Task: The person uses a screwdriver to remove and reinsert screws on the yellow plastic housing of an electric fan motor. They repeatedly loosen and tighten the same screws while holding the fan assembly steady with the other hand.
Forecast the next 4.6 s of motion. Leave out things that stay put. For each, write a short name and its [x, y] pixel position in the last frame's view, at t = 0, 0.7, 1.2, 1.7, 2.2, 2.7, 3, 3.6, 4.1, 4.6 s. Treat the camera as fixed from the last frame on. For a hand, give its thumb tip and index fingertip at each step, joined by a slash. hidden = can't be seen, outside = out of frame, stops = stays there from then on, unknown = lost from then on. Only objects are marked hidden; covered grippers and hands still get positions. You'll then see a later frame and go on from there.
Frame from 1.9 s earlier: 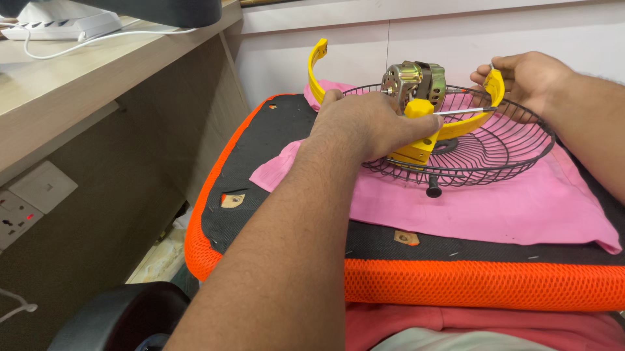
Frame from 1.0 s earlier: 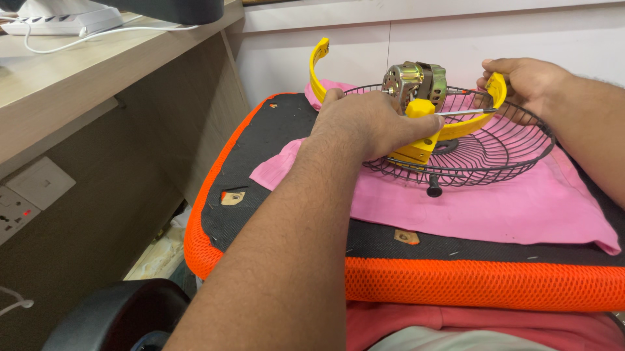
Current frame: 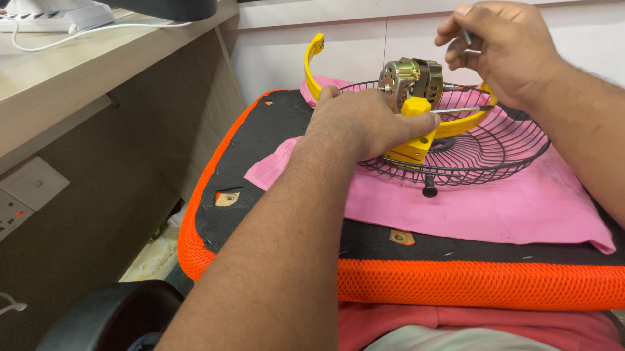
screwdriver with red and black handle: [438, 111] [440, 70] [441, 40] [433, 23] [424, 24] [408, 37] [405, 45] [399, 48] [405, 45] [410, 36]
small dark screw: [467, 37] hidden hidden hidden hidden [396, 118] [397, 118] [398, 119] [399, 120] [403, 114]
left hand: [436, 123]/[397, 127] [440, 126]/[395, 127] [441, 157]/[402, 124] [443, 151]/[402, 115] [446, 151]/[406, 118] [443, 148]/[402, 123] [410, 126]/[397, 112] [412, 98]/[411, 98] [411, 97]/[415, 92] [412, 90]/[408, 90]
right hand: [464, 14]/[451, 30] [412, 115]/[412, 126] [441, 10]/[423, 41] outside/[430, 10] outside/[422, 10] [431, 9]/[393, 29] [427, 15]/[386, 34] [420, 15]/[392, 20] [429, 10]/[387, 31] [432, 0]/[400, 20]

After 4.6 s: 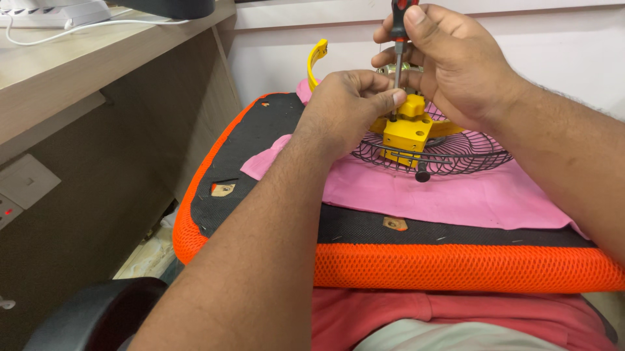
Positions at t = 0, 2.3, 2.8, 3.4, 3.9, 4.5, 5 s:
fan assembly with motor, yellow housing and wire grille: [408, 129] [437, 111] [433, 117] [435, 116] [436, 115] [452, 104] [456, 99]
screwdriver with red and black handle: [399, 43] [431, 57] [430, 41] [433, 37] [438, 34] [458, 13] [461, 5]
small dark screw: [394, 118] [424, 102] [421, 109] hidden hidden hidden hidden
left hand: [402, 95]/[398, 95] [436, 71]/[429, 83] [436, 84]/[416, 88] [428, 95]/[418, 86] [425, 96]/[413, 93] [432, 81]/[423, 77] [438, 85]/[425, 71]
right hand: [420, 9]/[390, 27] [453, 15]/[426, 35] [440, 23]/[421, 36] [439, 21]/[419, 36] [449, 19]/[426, 41] outside/[443, 23] outside/[447, 19]

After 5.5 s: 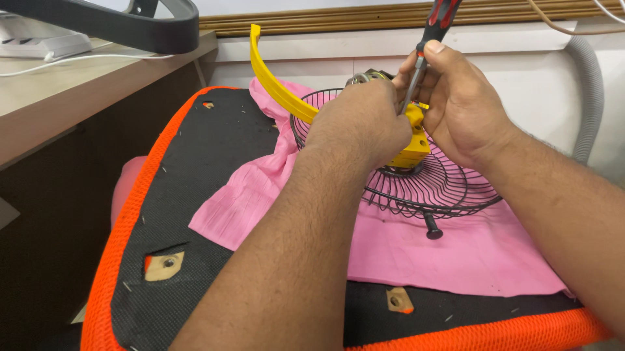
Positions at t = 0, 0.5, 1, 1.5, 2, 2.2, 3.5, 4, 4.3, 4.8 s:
fan assembly with motor, yellow housing and wire grille: [415, 142] [409, 148] [402, 153] [396, 150] [393, 142] [390, 134] [396, 154] stops
screwdriver with red and black handle: [421, 57] [414, 63] [403, 67] [392, 68] [397, 62] [405, 61] [400, 76] [391, 74] [391, 76] [389, 79]
left hand: [394, 121]/[384, 114] [395, 130]/[380, 126] [378, 132]/[371, 137] [398, 176]/[366, 123] [390, 159]/[369, 133] [385, 145]/[366, 123] [382, 144]/[373, 128] [386, 144]/[373, 129] [383, 142]/[374, 130] [388, 124]/[381, 115]
right hand: [436, 46]/[408, 67] [428, 56]/[401, 78] [400, 81]/[382, 85] [382, 84]/[374, 97] [380, 81]/[379, 94] [382, 75]/[379, 86] [376, 69]/[379, 69] [394, 60]/[375, 62] [393, 62]/[385, 61] [406, 60]/[380, 65]

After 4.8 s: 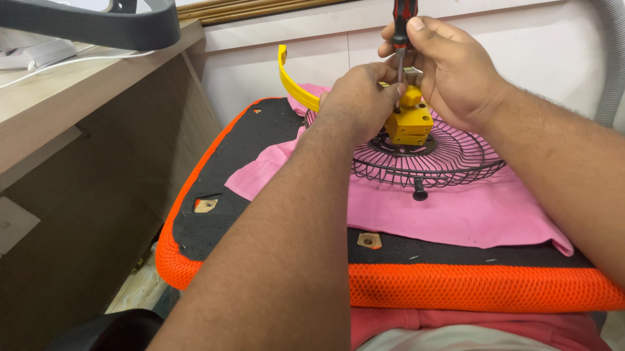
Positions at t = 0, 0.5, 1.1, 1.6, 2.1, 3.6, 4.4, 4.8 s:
screwdriver with red and black handle: [401, 45] [400, 50] [401, 48] [410, 39] [405, 50] [413, 49] [410, 49] [409, 45]
left hand: [404, 90]/[398, 83] [404, 96]/[395, 90] [408, 79]/[403, 88] [418, 77]/[403, 77] [422, 79]/[403, 81] stops
right hand: [417, 23]/[392, 33] [409, 28]/[387, 36] [408, 29]/[395, 39] [402, 33]/[405, 32] [415, 32]/[394, 42] [423, 37]/[412, 37] [414, 38]/[410, 37] [413, 42]/[413, 35]

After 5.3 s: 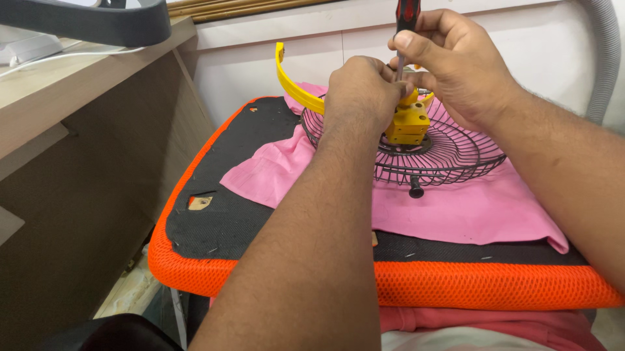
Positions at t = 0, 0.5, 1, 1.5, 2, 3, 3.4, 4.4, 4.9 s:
left hand: [412, 88]/[397, 94] [413, 89]/[397, 89] [409, 89]/[399, 91] [409, 93]/[397, 95] [405, 91]/[395, 86] [412, 93]/[396, 94] [409, 77]/[398, 74] [412, 88]/[397, 87] [404, 92]/[400, 88]
right hand: [406, 42]/[402, 34] [407, 38]/[402, 31] [409, 35]/[405, 30] [410, 36]/[395, 37] [413, 31]/[388, 41] [407, 37]/[396, 43] [412, 30]/[400, 38] [410, 36]/[398, 40] [412, 37]/[387, 48]

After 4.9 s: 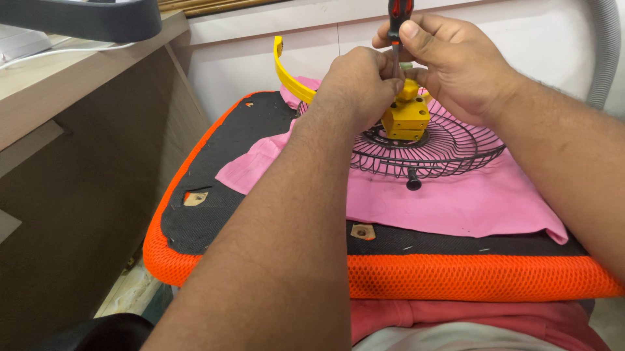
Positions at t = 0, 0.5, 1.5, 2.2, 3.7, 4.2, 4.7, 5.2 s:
left hand: [400, 84]/[396, 79] [405, 84]/[394, 76] [411, 90]/[389, 83] [405, 145]/[383, 108] [406, 143]/[385, 109] [407, 146]/[386, 109] [411, 144]/[389, 103] [416, 142]/[391, 101]
right hand: [407, 26]/[382, 38] [405, 28]/[397, 29] [402, 30]/[390, 37] [412, 23]/[399, 29] [416, 25]/[397, 36] [407, 25]/[397, 40] [401, 30]/[388, 38] unknown

